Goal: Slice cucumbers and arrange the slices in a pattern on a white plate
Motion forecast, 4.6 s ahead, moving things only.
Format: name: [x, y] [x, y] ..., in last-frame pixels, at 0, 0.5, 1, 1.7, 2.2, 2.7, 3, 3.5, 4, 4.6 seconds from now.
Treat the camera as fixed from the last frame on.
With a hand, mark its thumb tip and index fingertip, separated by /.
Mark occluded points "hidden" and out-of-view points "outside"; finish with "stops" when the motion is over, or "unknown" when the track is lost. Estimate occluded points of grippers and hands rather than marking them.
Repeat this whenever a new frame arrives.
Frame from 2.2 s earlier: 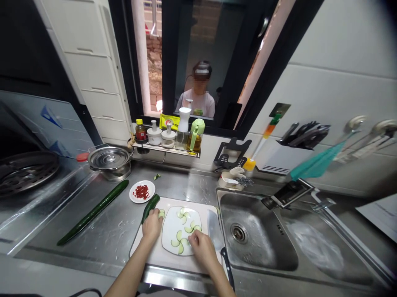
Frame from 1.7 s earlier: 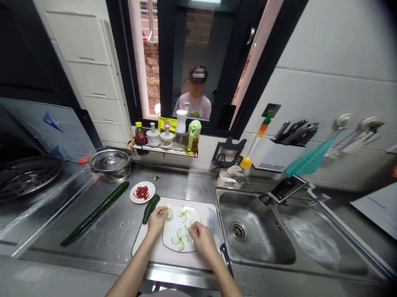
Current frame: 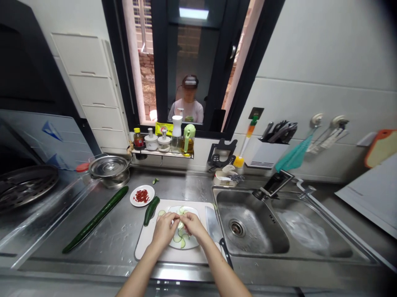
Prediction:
thin cucumber slice: [181, 224] [182, 220] [177, 215] [171, 218] [172, 221] [171, 218] [171, 219] [171, 224] stops
left hand: [178, 220]/[180, 220] [178, 218]/[180, 218] [176, 210]/[174, 207] [170, 214]/[169, 207] [169, 220]/[171, 211] [167, 218]/[171, 211] [167, 219]/[170, 213] [170, 221]/[170, 218] stops
right hand: [179, 214]/[183, 220] [180, 214]/[181, 217] [178, 212]/[181, 217] [173, 217]/[174, 220] [174, 221]/[174, 224] [173, 220]/[173, 222] [175, 222]/[175, 222] [174, 227]/[173, 226] stops

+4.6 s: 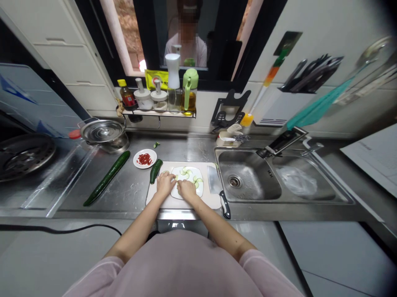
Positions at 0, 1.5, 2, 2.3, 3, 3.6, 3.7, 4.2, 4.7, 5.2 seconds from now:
thin cucumber slice: hidden hidden [166, 173] [166, 173] [167, 173] [168, 172] [168, 172] [180, 171] [181, 172] [176, 175]
left hand: [176, 180]/[176, 178] [176, 180]/[176, 178] [157, 179]/[157, 177] [161, 182]/[160, 180] [168, 175]/[164, 170] [166, 172]/[166, 170] [164, 172]/[166, 171] [178, 173]/[179, 170] [182, 174]/[181, 170] [168, 180]/[166, 180]
right hand: [178, 185]/[178, 183] [179, 187]/[178, 184] [220, 173]/[219, 171] [202, 184]/[199, 180] [207, 186]/[205, 183] [206, 186]/[204, 185] [205, 186]/[204, 185] [190, 175]/[189, 175] [181, 173]/[182, 175] [178, 173]/[180, 175]

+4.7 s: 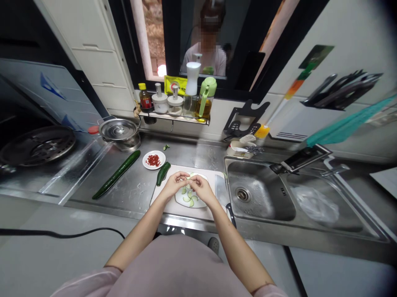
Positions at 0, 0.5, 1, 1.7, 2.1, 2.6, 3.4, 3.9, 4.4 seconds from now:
thin cucumber slice: [189, 179] [184, 181] stops
left hand: [189, 180]/[189, 176] [174, 185]/[173, 184] [180, 181]/[180, 185] [182, 182]/[178, 177] [183, 182]/[178, 175] [184, 183]/[179, 175] [183, 185]/[181, 180] [179, 186]/[180, 185] [179, 185]/[180, 186]
right hand: [189, 180]/[190, 182] [185, 179]/[187, 181] [183, 183]/[182, 184] [184, 184]/[184, 187] [184, 184]/[186, 187] [185, 183]/[186, 187] [184, 182]/[187, 184] stops

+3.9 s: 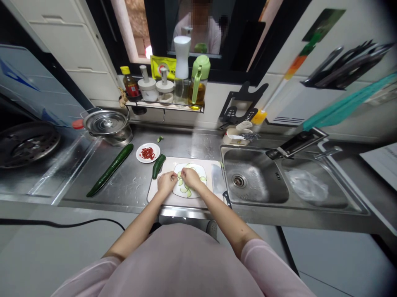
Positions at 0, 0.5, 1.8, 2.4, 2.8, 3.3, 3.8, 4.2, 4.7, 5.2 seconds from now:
left hand: [175, 178]/[177, 177] [176, 177]/[177, 177] [166, 178]/[168, 175] unknown

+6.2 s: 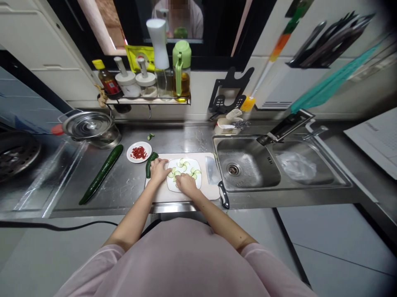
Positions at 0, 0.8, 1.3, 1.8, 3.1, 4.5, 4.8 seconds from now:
small red chili piece: hidden hidden hidden hidden [140, 148] [179, 152] [187, 156]
left hand: [171, 169]/[168, 161] [155, 161]/[154, 158] [137, 154]/[137, 153] [138, 146]/[139, 145] [140, 148]/[140, 148] [179, 151]/[180, 146] [176, 154]/[177, 150]
right hand: [179, 179]/[178, 178] [205, 170]/[203, 167] [210, 171]/[209, 168] [205, 165]/[205, 164] [202, 167]/[200, 166] [180, 153]/[181, 156] [188, 156]/[187, 158]

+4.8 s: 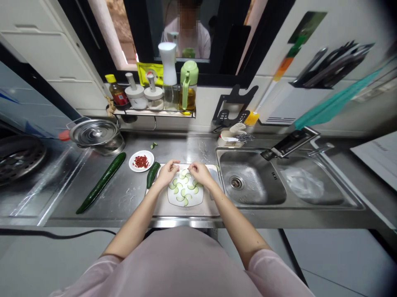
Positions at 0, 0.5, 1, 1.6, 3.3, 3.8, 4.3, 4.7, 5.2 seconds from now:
small red chili piece: [189, 168] [177, 182] [185, 176] [185, 174] hidden hidden hidden hidden hidden
left hand: [178, 166]/[180, 162] [172, 178]/[173, 176] [180, 175]/[182, 173] [183, 173]/[185, 173] [158, 170]/[158, 170] [143, 154]/[143, 155] [145, 154]/[143, 154] [143, 154]/[144, 154] [150, 151]/[151, 150]
right hand: [191, 168]/[189, 170] [180, 182]/[180, 184] [188, 174]/[188, 176] [187, 174]/[187, 174] [208, 181]/[207, 181] [208, 182]/[207, 183] [212, 185]/[210, 187] stops

